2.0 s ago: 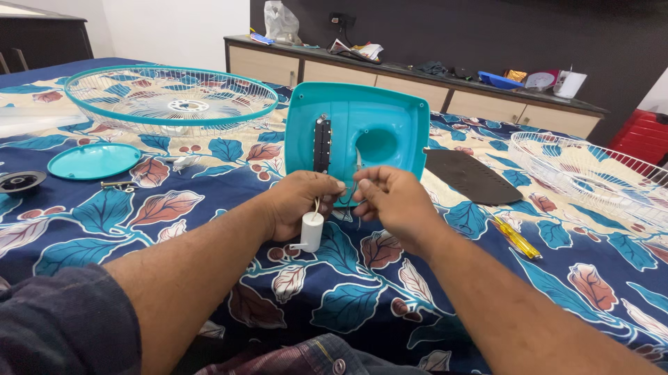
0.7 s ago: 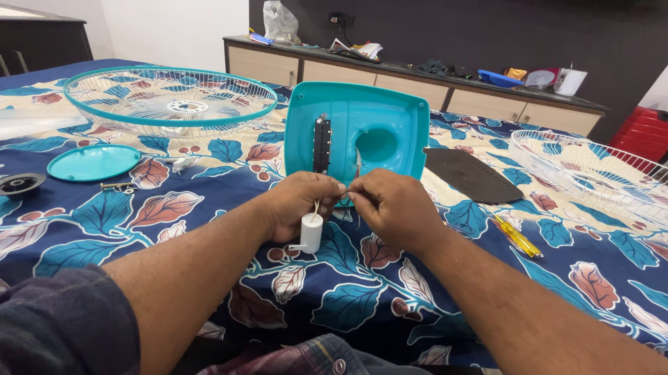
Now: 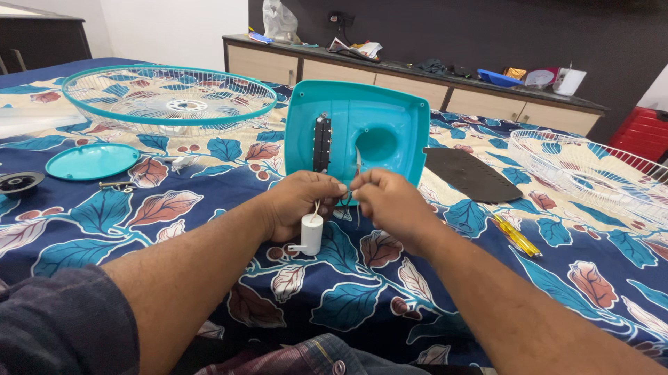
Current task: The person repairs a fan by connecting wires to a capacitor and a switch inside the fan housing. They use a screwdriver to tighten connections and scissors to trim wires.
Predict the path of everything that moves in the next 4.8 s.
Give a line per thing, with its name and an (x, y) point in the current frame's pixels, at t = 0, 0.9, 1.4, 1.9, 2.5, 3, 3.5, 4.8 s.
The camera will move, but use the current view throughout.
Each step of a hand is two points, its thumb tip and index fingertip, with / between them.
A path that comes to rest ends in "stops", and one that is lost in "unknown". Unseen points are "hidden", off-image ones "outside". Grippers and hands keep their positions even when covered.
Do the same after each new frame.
white cylindrical capacitor: (311, 234) (311, 234) (312, 236) (312, 236) (304, 231) (309, 235) (326, 190) (325, 192)
left hand: (343, 187)/(339, 197) (344, 186)/(336, 196) (348, 192)/(343, 200) (346, 189)/(341, 201) (326, 152)/(336, 188) (305, 256)/(316, 222) (334, 211)/(322, 191) (324, 218)/(321, 181)
right hand: (356, 190)/(349, 191) (356, 198)/(359, 187) (353, 193)/(361, 197) (352, 197)/(356, 195) (399, 185)/(395, 197) (420, 219)/(432, 217) (412, 227)/(426, 229) (412, 228)/(410, 221)

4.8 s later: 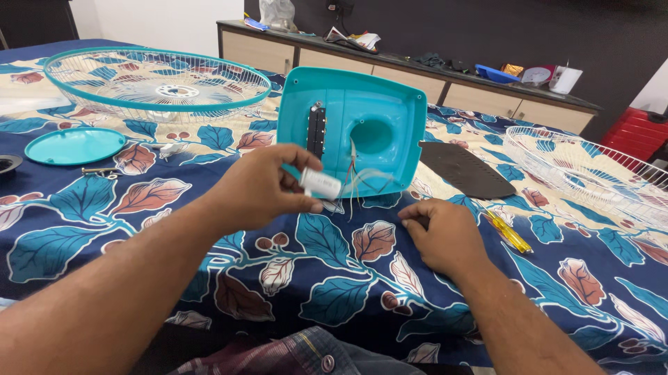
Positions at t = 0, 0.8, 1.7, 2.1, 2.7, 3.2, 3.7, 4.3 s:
white cylindrical capacitor: (320, 184) (354, 147) (362, 147) (349, 147) (355, 149) (357, 162) (351, 153) (348, 153)
left hand: (319, 211)/(316, 173) (371, 170)/(349, 135) (372, 157)/(359, 138) (351, 163)/(344, 144) (358, 168)/(345, 156) (361, 185)/(354, 141) (360, 171)/(347, 133) (358, 168)/(343, 133)
right hand: (407, 223)/(405, 216) (402, 178)/(393, 174) (390, 156)/(395, 155) (368, 168)/(382, 153) (390, 168)/(398, 155) (389, 170)/(395, 157) (401, 149)/(395, 144) (364, 164)/(366, 158)

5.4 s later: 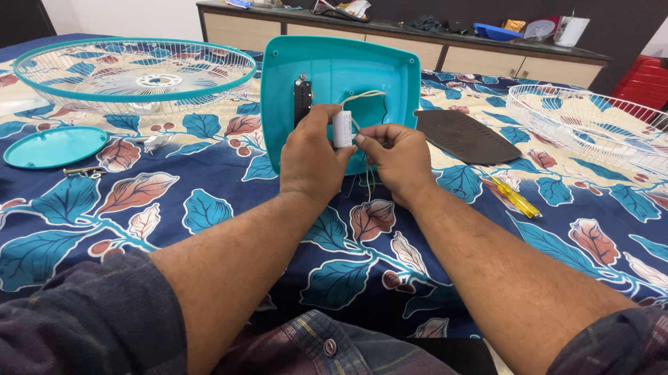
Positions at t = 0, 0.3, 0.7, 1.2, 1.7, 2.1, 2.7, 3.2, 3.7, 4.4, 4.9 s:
yellow screwdriver: (512, 197) (512, 197) (512, 197) (512, 197) (512, 197) (512, 197) (512, 197) (508, 185) (413, 156) (374, 150) (374, 151)
left hand: (354, 149)/(337, 110) (353, 149)/(337, 111) (348, 148)/(337, 111) (347, 147)/(337, 115) (347, 150)/(335, 117) (348, 146)/(333, 111) (349, 145)/(334, 108) (344, 143)/(332, 107) stops
right hand: (357, 139)/(358, 136) (356, 140)/(358, 140) (353, 138)/(354, 136) (352, 137)/(355, 135) (352, 135)/(356, 133) (352, 137)/(355, 130) (367, 124)/(368, 122) (497, 194)/(513, 190) (421, 164)/(412, 161) (374, 160)/(375, 145) (377, 161)/(377, 149)

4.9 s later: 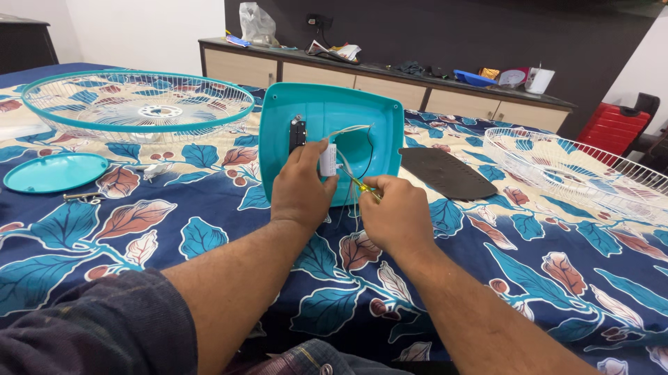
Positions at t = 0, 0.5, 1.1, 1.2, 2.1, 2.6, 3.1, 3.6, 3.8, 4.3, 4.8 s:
white cylindrical capacitor: (328, 160) (328, 161) (328, 161) (327, 161) (326, 160) (326, 160) (325, 161) (326, 159) (324, 159) (323, 159) (332, 173)
yellow screwdriver: (364, 187) (362, 186) (359, 189) (359, 186) (365, 195) (363, 195) (360, 195) (360, 197) (360, 198) (351, 182) (358, 180)
left hand: (335, 178)/(326, 142) (336, 179)/(326, 144) (336, 179)/(327, 143) (335, 179)/(326, 142) (335, 178)/(325, 142) (334, 178)/(324, 142) (333, 177)/(323, 142) (332, 179)/(322, 139) (327, 179)/(319, 141) (326, 189)/(314, 147) (277, 143)/(257, 132)
right hand: (367, 194)/(367, 183) (365, 191)/(364, 186) (366, 188)/(358, 191) (363, 190)/(367, 186) (361, 184)/(358, 197) (361, 181)/(357, 190) (358, 179)/(352, 191) (349, 185)/(355, 188) (350, 187)/(353, 192) (350, 188)/(359, 193) (355, 181)/(358, 192)

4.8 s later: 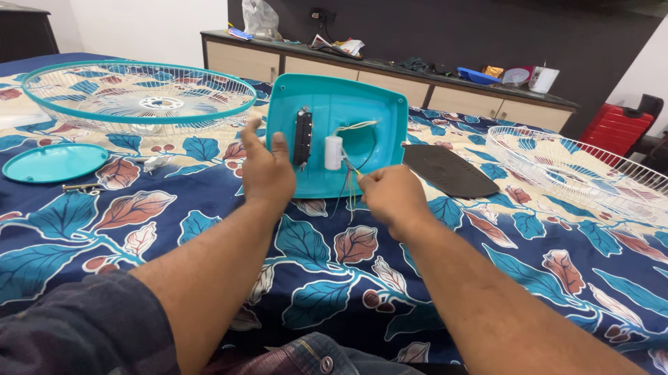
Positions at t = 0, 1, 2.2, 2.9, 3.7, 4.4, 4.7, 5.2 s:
white cylindrical capacitor: (333, 153) (333, 153) (333, 153) (333, 153) (331, 156) (341, 144) (342, 144) (352, 144)
yellow screwdriver: (360, 175) (360, 175) (360, 169) (367, 195) (376, 133) (397, 131) (395, 125) (405, 136)
left hand: (278, 137)/(259, 126) (279, 139)/(273, 132) (280, 143)/(274, 136) (284, 140)/(276, 137) (288, 139)/(282, 147) stops
right hand: (357, 177)/(359, 188) (357, 179)/(364, 192) (362, 168)/(366, 176) (360, 181)/(361, 200) (329, 151)/(366, 143) (355, 128)/(376, 130) (355, 130)/(379, 127) (371, 133)/(383, 141)

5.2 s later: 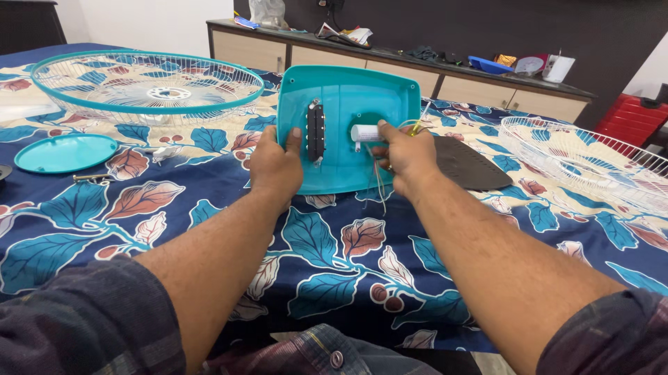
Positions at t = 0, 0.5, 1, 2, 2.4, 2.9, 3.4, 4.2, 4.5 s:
white cylindrical capacitor: (365, 132) (372, 138) (372, 138) (372, 138) (372, 138) (372, 138) (374, 151) (362, 131) (368, 132)
yellow screwdriver: (416, 126) (451, 140) (388, 168) (377, 158) (373, 158) (372, 170) (398, 131) (399, 100) (407, 103)
left hand: (297, 129)/(292, 137) (297, 128)/(291, 136) (310, 129)/(272, 121) (287, 123)/(282, 130) (287, 125)/(285, 133) stops
right hand: (381, 123)/(393, 131) (437, 117)/(426, 135) (385, 174)/(392, 161) (376, 166)/(383, 158) (377, 156)/(376, 164) (372, 158)/(366, 171) (373, 172)/(395, 147) (372, 135)/(390, 113) (377, 140)/(396, 116)

